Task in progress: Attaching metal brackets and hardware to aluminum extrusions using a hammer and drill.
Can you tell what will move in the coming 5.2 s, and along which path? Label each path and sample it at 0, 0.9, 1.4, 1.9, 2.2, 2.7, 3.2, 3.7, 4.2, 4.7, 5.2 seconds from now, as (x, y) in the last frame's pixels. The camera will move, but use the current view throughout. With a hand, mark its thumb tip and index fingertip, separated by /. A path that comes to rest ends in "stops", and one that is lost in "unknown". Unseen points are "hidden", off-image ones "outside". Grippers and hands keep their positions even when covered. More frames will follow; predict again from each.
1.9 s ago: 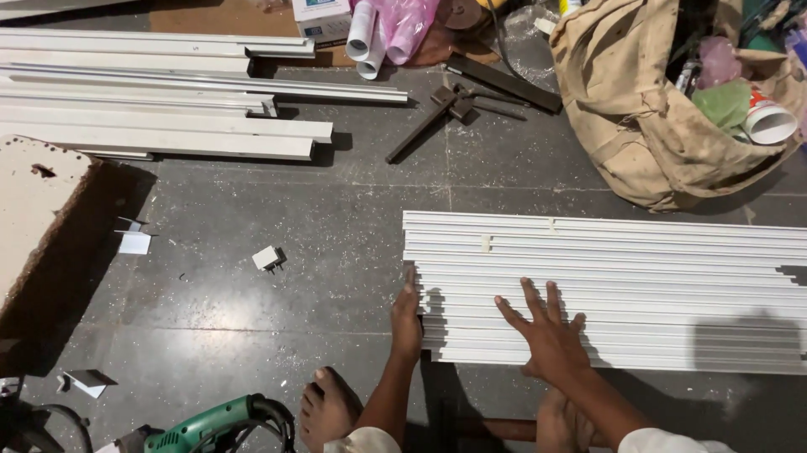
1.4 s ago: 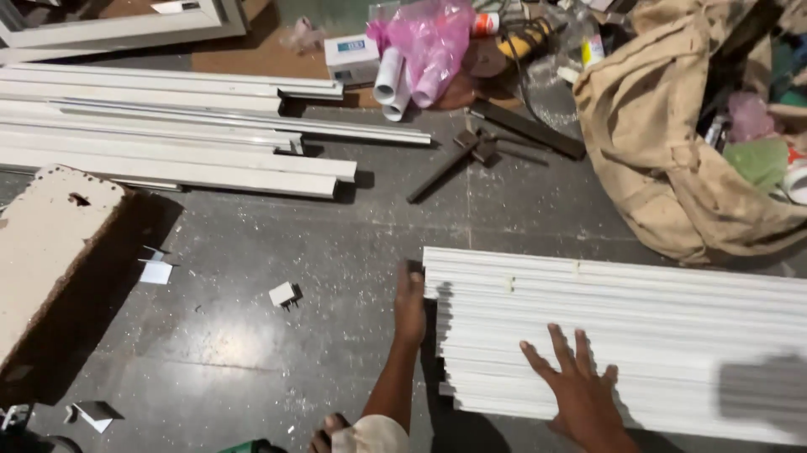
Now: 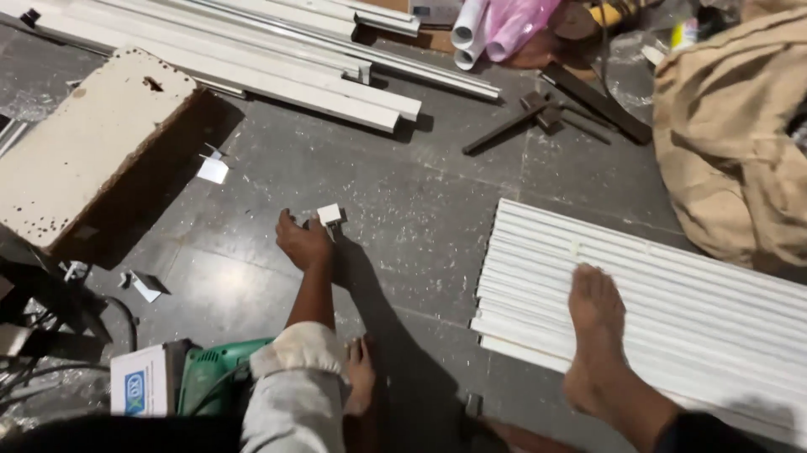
wooden-handled hammer: (520, 435) (526, 398) (528, 397) (527, 401) (525, 416) (524, 420) (554, 369) (541, 365) (544, 358) (554, 352) (540, 364)
small white aluminum profile piece: (329, 215) (483, 289) (486, 294) (494, 299) (500, 301) (501, 299) (504, 300) (500, 297) (499, 296) (478, 258) (485, 272)
left hand: (310, 219)/(283, 214) (478, 316)/(479, 297) (475, 323)/(485, 305) (480, 327)/(485, 306) (479, 327)/(485, 305) (479, 328)/(485, 306) (482, 328)/(485, 307) (482, 328)/(485, 308) (483, 331)/(486, 310) (472, 300)/(464, 285) (473, 313)/(476, 296)
right hand: (594, 320)/(597, 298) (540, 437)/(544, 397) (537, 432)/(544, 391) (544, 436)/(549, 397) (549, 451)/(553, 422) outside/(546, 426) (545, 417)/(564, 372) (545, 411)/(554, 368) (543, 398)/(549, 352) (553, 395)/(561, 356) (540, 402)/(544, 368)

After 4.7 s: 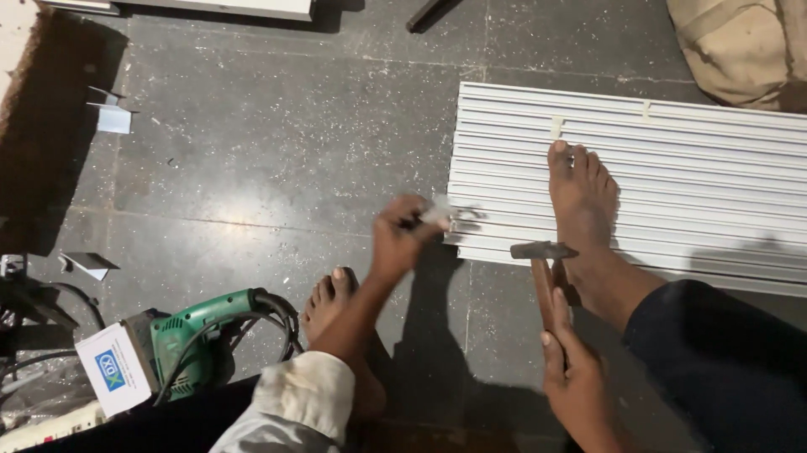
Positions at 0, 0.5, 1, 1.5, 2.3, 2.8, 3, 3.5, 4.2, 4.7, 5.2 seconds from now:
wooden-handled hammer: (546, 299) (529, 309) (523, 318) (517, 319) (521, 317) (516, 292) (504, 284) (532, 290) (529, 305) stops
small white aluminum profile piece: (439, 216) (458, 242) (458, 242) (455, 244) (456, 242) (457, 242) (455, 242) (460, 242) (463, 232) stops
left hand: (450, 234)/(441, 217) (452, 250)/(454, 230) (450, 253)/(453, 231) (453, 251)/(451, 233) (449, 251)/(448, 235) (449, 251)/(451, 235) (448, 254)/(452, 237) (456, 253)/(459, 232) (455, 244)/(460, 222) stops
right hand: (542, 338)/(553, 295) (528, 343)/(533, 306) (524, 349)/(533, 305) (520, 353)/(528, 306) (520, 349)/(529, 306) (519, 332)/(527, 281) (515, 326)/(523, 276) (526, 329)/(525, 293) (527, 340)/(533, 302) (527, 346)/(534, 301) (527, 344)/(538, 298)

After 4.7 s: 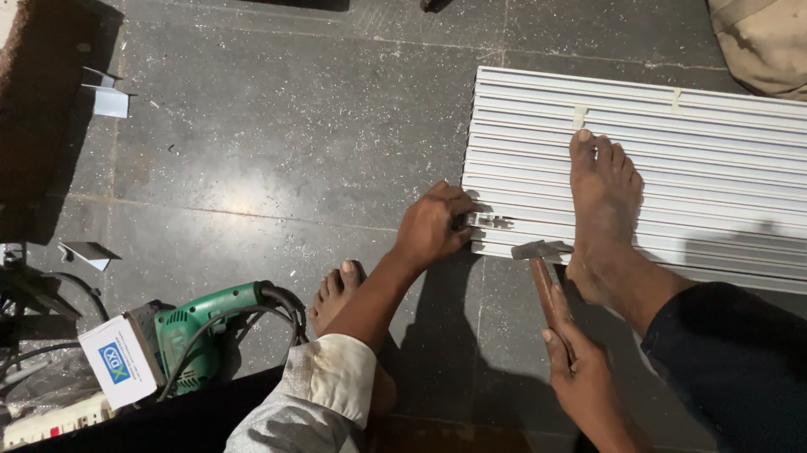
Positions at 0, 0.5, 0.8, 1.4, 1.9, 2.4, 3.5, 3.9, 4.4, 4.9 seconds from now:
wooden-handled hammer: (547, 298) (548, 298) (545, 285) (540, 273) (555, 290) (542, 293) (541, 297) (544, 292) (537, 256) (508, 256)
small white aluminum profile piece: (480, 220) (481, 221) (480, 223) (481, 227) (456, 189) (480, 208) (479, 205) (479, 204) (479, 208) (472, 209)
left hand: (468, 231)/(473, 210) (468, 234)/(477, 209) (468, 235)/(477, 212) (469, 237)/(476, 215) (460, 209)/(459, 191) (471, 220)/(478, 196) (476, 216)/(478, 193) (475, 214)/(475, 198) (474, 219)/(477, 198) (475, 222)/(478, 198)
right hand: (544, 335)/(552, 289) (545, 334)/(556, 286) (543, 324)/(554, 276) (532, 313)/(543, 264) (549, 323)/(561, 286) (539, 328)/(549, 290) (536, 330)/(548, 287) (538, 323)/(545, 290) (531, 294)/(543, 242) (512, 292)/(520, 241)

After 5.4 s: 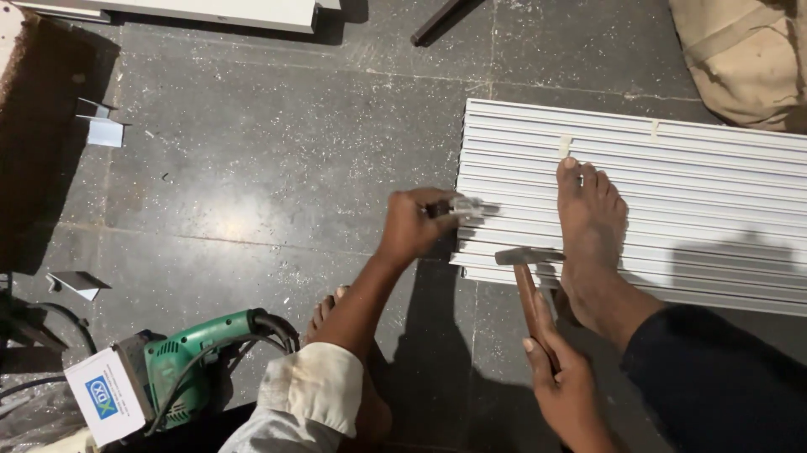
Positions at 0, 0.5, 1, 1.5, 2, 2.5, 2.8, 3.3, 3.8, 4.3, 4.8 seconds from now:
wooden-handled hammer: (530, 305) (519, 308) (519, 311) (522, 311) (527, 309) (527, 288) (530, 264) (501, 260) (543, 291) (529, 290) (528, 288)
small white aluminum profile piece: (465, 208) (468, 214) (467, 214) (469, 213) (472, 212) (471, 215) (471, 214) (465, 215) (467, 186) (469, 196) (469, 195)
left hand: (461, 217)/(459, 195) (462, 224)/(466, 204) (464, 224)/(468, 204) (467, 225)/(469, 203) (469, 224)/(471, 203) (467, 226)/(471, 205) (467, 226)/(469, 205) (466, 225)/(470, 205) (459, 196)/(457, 170) (465, 208)/(469, 187) (465, 207)/(470, 186)
right hand: (527, 340)/(537, 295) (519, 344)/(526, 303) (519, 351)/(526, 306) (519, 347)/(528, 303) (525, 346)/(531, 311) (527, 326)/(539, 278) (522, 303)/(539, 251) (506, 300)/(516, 250) (541, 323)/(547, 300) (529, 325)/(538, 284) (526, 323)/(538, 282)

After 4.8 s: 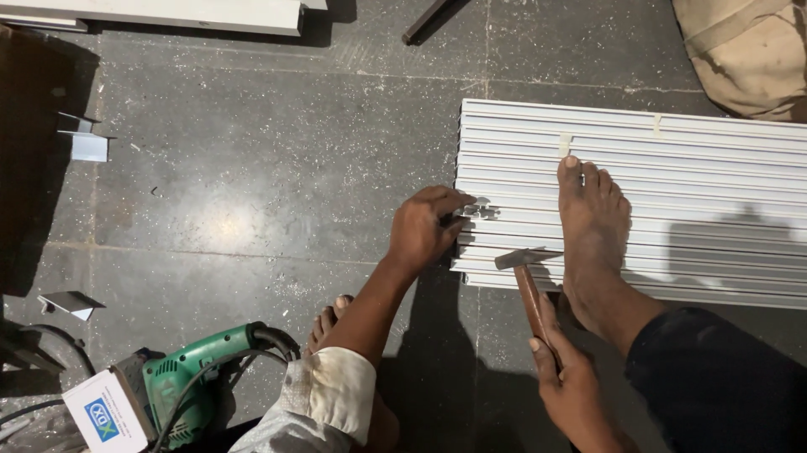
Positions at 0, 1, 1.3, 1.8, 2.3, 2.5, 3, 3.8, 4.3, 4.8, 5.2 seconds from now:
wooden-handled hammer: (532, 306) (529, 267) (511, 255) (545, 272) (532, 295) (530, 295) (531, 301) (525, 291) (514, 244) (542, 266) (540, 280)
small white aluminum profile piece: (469, 210) (472, 212) (470, 212) (472, 214) (468, 187) (471, 197) (474, 193) (471, 196) (475, 196) (469, 190) (477, 185)
left hand: (465, 223)/(470, 201) (465, 221)/(467, 202) (466, 222)/(469, 200) (463, 220)/(463, 197) (460, 201)/(457, 178) (467, 207)/(471, 187) (467, 208)/(470, 183) (467, 208)/(468, 187) (467, 210)/(472, 186) (460, 201)/(458, 178) (466, 196)/(468, 174)
right hand: (531, 343)/(542, 299) (528, 311)/(538, 264) (515, 295)/(528, 240) (537, 308)/(550, 259) (532, 330)/(545, 289) (531, 333)/(545, 289) (528, 336)/(542, 293) (525, 342)/(542, 287) (524, 298)/(538, 250) (531, 313)/(546, 260) (539, 324)/(552, 283)

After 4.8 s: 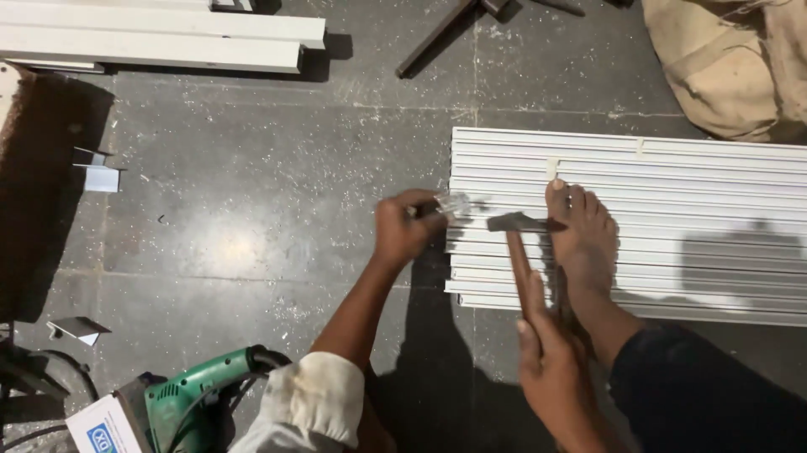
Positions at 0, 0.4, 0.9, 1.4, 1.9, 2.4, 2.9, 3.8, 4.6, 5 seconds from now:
wooden-handled hammer: (522, 277) (523, 291) (520, 293) (519, 294) (517, 271) (501, 239) (533, 284) (520, 303) (517, 284) (526, 245)
small white aluminum profile piece: (451, 205) (458, 201) (457, 200) (455, 199) (457, 201) (458, 202) (437, 171) (460, 201) stops
left hand: (443, 217)/(440, 194) (448, 211)/(449, 190) (446, 211)/(450, 192) (447, 212)/(449, 192) (451, 215)/(452, 194) (450, 216)/(451, 193) (443, 197)/(435, 170) (453, 213)/(455, 191) stops
right hand: (515, 323)/(525, 270) (524, 335)/(534, 293) (518, 339)/(529, 296) (517, 342)/(527, 300) (513, 318)/(526, 271) (494, 293)/(506, 236) (527, 336)/(544, 288) (520, 353)/(533, 306) (519, 344)/(534, 294) (514, 311)/(531, 263)

